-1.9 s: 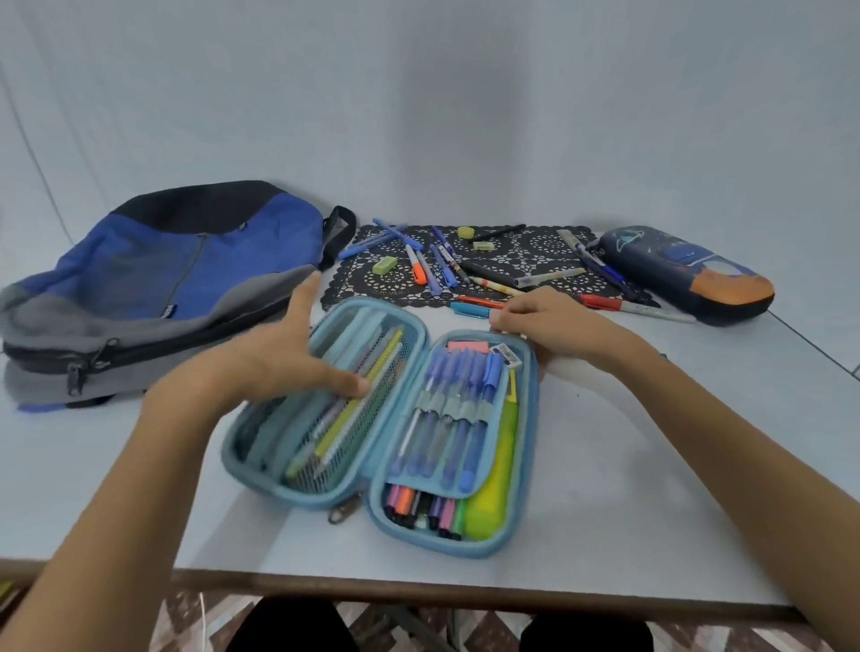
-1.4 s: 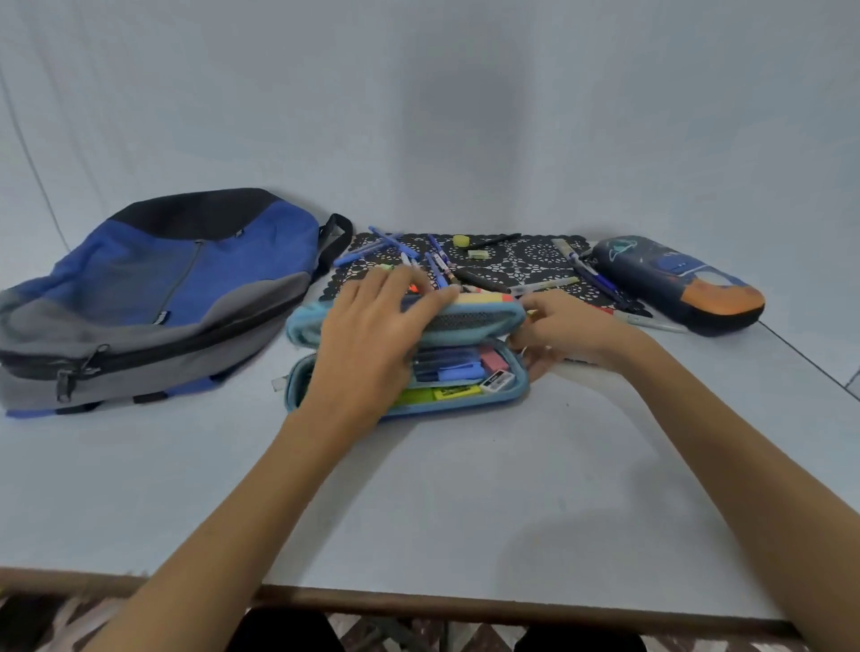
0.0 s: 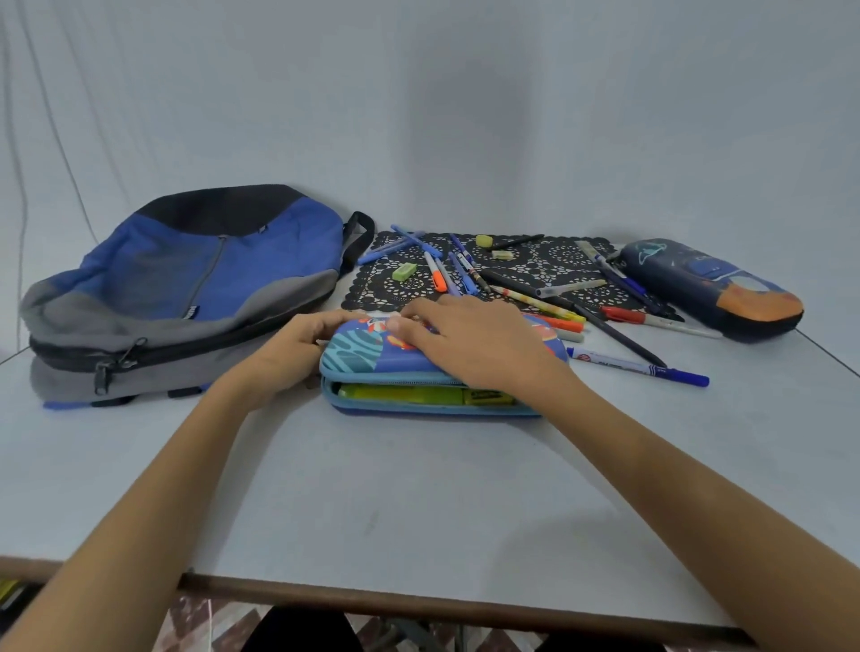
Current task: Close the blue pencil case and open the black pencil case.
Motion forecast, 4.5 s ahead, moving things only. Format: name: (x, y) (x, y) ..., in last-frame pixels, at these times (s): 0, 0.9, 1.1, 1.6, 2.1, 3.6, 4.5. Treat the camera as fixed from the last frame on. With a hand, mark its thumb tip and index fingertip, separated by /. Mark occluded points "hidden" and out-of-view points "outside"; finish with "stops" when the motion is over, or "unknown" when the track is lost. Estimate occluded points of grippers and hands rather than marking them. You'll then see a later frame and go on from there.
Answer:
left hand: (339, 360)/(375, 325) (346, 345)/(365, 331) (340, 336)/(351, 329) (315, 388)/(310, 388) (374, 413)/(381, 404) (400, 407)/(406, 324) (554, 405)/(551, 329)
right hand: (394, 320)/(404, 313) (379, 361)/(389, 312) (378, 362)/(388, 311) (373, 356)/(391, 316) (374, 361)/(391, 316) (509, 384)/(519, 390) (552, 391)/(554, 396)

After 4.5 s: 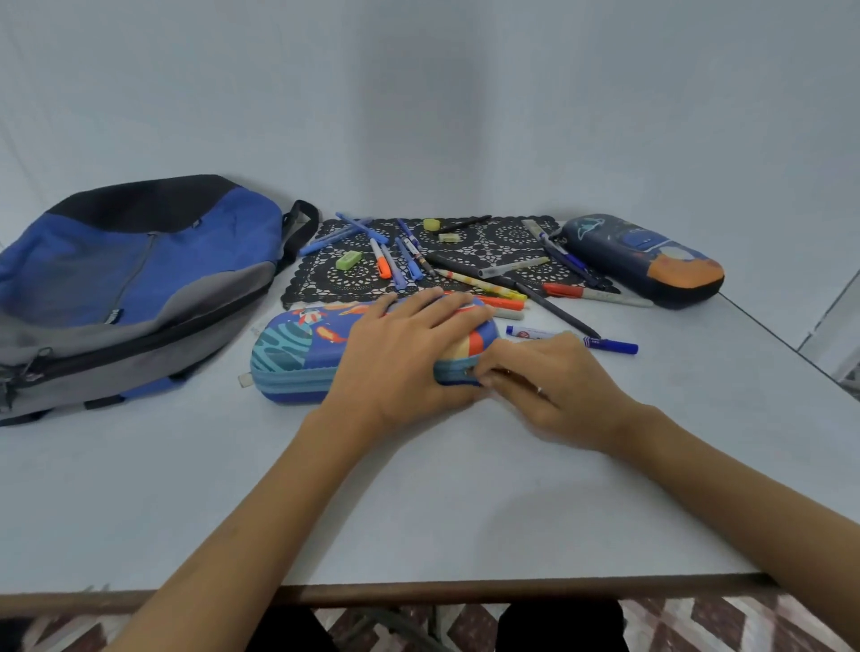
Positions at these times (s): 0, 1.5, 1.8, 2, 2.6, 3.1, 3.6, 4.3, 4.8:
blue space-print pencil case: (374, 350) (376, 350) (390, 378) (420, 376) (465, 364) (762, 370) outside (827, 384) (827, 384)
black dinosaur-print pencil case: (642, 259) (642, 259) (642, 259) (642, 259) (642, 259) (642, 259) (642, 259) (650, 254) (614, 248)
left hand: (489, 383)/(485, 309) (362, 302)/(341, 316) (365, 343)/(341, 355) (386, 346)/(362, 346) (431, 289)/(434, 305) (736, 287)/(673, 289) outside/(748, 323) (680, 237)/(648, 239) (655, 237)/(604, 224)
right hand: (486, 370)/(488, 374) (470, 357)/(433, 268) (466, 321)/(459, 282) (453, 312)/(437, 305) (477, 268)/(437, 298) (788, 252)/(695, 289) outside/(787, 343) (714, 224)/(700, 245) (653, 242)/(645, 249)

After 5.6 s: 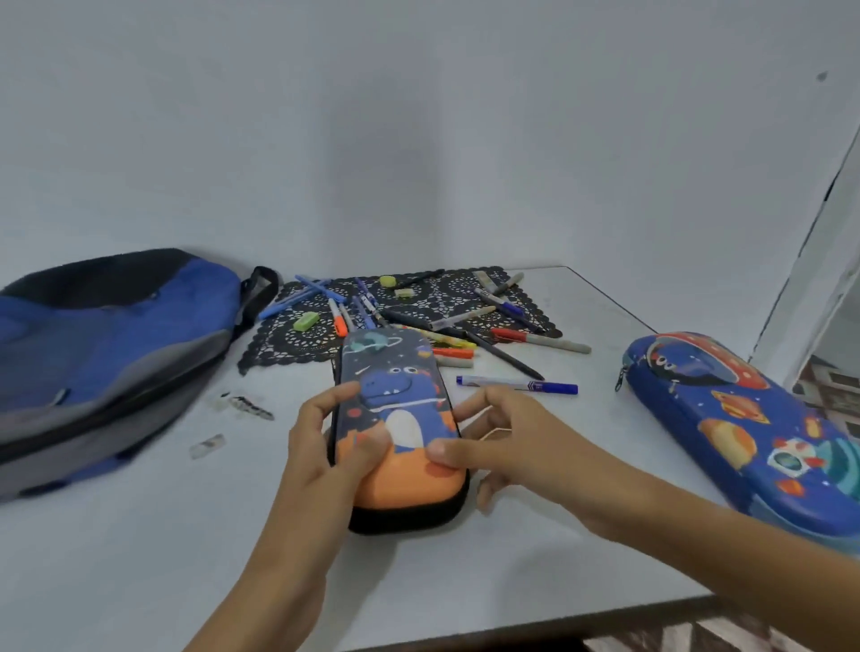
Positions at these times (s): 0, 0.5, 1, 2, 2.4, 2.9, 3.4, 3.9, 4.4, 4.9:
black dinosaur-print pencil case: (398, 423) (390, 448) (399, 450) (405, 447) (407, 447) (406, 448) (402, 448) (393, 452) (390, 454) (383, 457)
left hand: (400, 435)/(377, 385) (365, 416)/(326, 380) (375, 410)/(314, 371) (369, 412)/(330, 365) (373, 411)/(340, 365) (371, 410)/(343, 367) (371, 410)/(342, 367) (368, 410)/(342, 368) (370, 407)/(344, 369) (394, 535)/(355, 547)
right hand: (424, 452)/(447, 427) (380, 358)/(393, 356) (313, 395)/(325, 386) (379, 353)/(393, 342) (416, 352)/(401, 349) (441, 359)/(423, 358) (460, 396)/(453, 392) (478, 537)/(474, 530) (421, 605)/(422, 590) (410, 455)/(399, 403)

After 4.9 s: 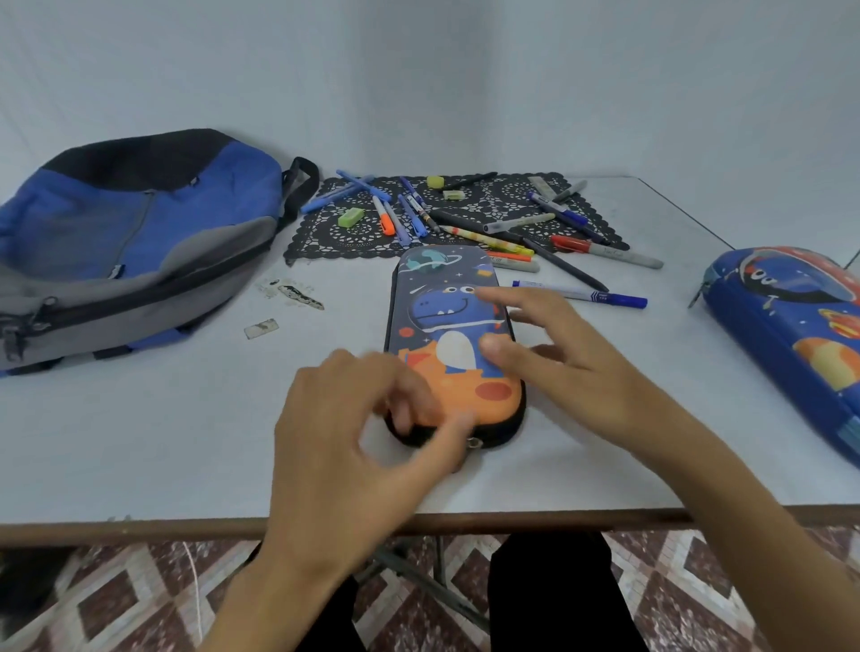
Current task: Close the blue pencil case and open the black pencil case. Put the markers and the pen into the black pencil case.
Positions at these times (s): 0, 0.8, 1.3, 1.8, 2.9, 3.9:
black dinosaur-print pencil case: (451, 343) (444, 347) (447, 344) (448, 346) (372, 350) (475, 357)
left hand: (470, 412)/(427, 420) (458, 449)/(431, 458) (372, 420)/(351, 409) (350, 362)/(372, 333) (297, 312)/(297, 270) (366, 346)/(366, 280)
right hand: (484, 341)/(468, 293) (418, 362)/(424, 285) (414, 361)/(425, 284) (462, 304)/(489, 252) (473, 367)/(484, 270) (561, 376)/(528, 330)

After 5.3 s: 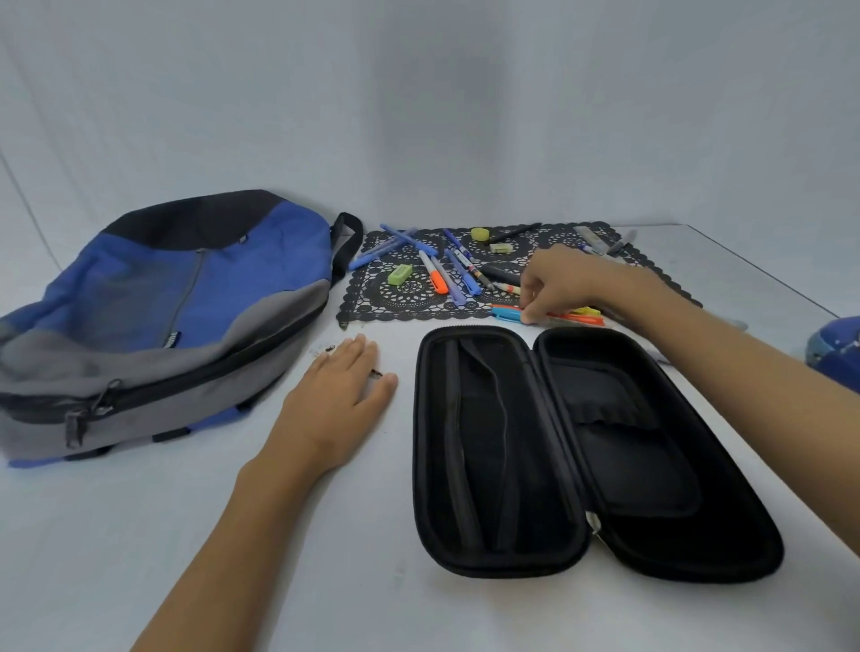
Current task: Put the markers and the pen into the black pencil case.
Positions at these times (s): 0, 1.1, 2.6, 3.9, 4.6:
bunch of colored markers: (540, 317) (600, 255) (730, 320) (709, 276) (622, 240)
right hand: (524, 321)/(525, 313) (588, 282)/(579, 262) (672, 375)/(683, 355) (667, 275)/(676, 274) (614, 255)/(626, 242)

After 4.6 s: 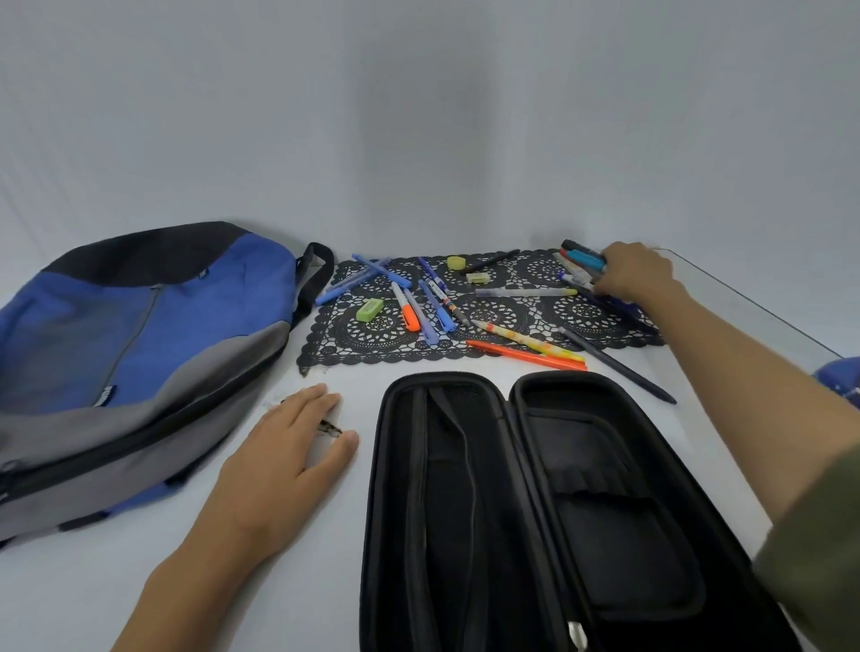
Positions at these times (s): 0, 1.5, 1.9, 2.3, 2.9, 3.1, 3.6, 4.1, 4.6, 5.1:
black dinosaur-print pencil case: (544, 524) (544, 524) (544, 524) (544, 524) (544, 524) (544, 524) (544, 524) (544, 524) (534, 508) (537, 513)
bunch of colored markers: (601, 273) (576, 245) (468, 235) (401, 286) (421, 256) (482, 207) (517, 287) (536, 319) (530, 320) (462, 389)
left hand: (352, 434)/(343, 384) (338, 432)/(342, 366) (335, 431)/(339, 365) (344, 418)/(335, 367) (345, 420)/(338, 377) (322, 393)/(327, 361) (481, 337)/(515, 304) (502, 357)/(543, 323) (436, 444)/(397, 399) (422, 435)/(387, 437)
right hand: (594, 285)/(606, 270) (553, 258)/(572, 251) (441, 256)/(457, 240) (383, 286)/(399, 273) (395, 258)/(403, 255) (444, 193)/(443, 196) (470, 314)/(455, 276) (470, 342)/(467, 332) (465, 299)/(459, 302) (411, 366)/(404, 375)

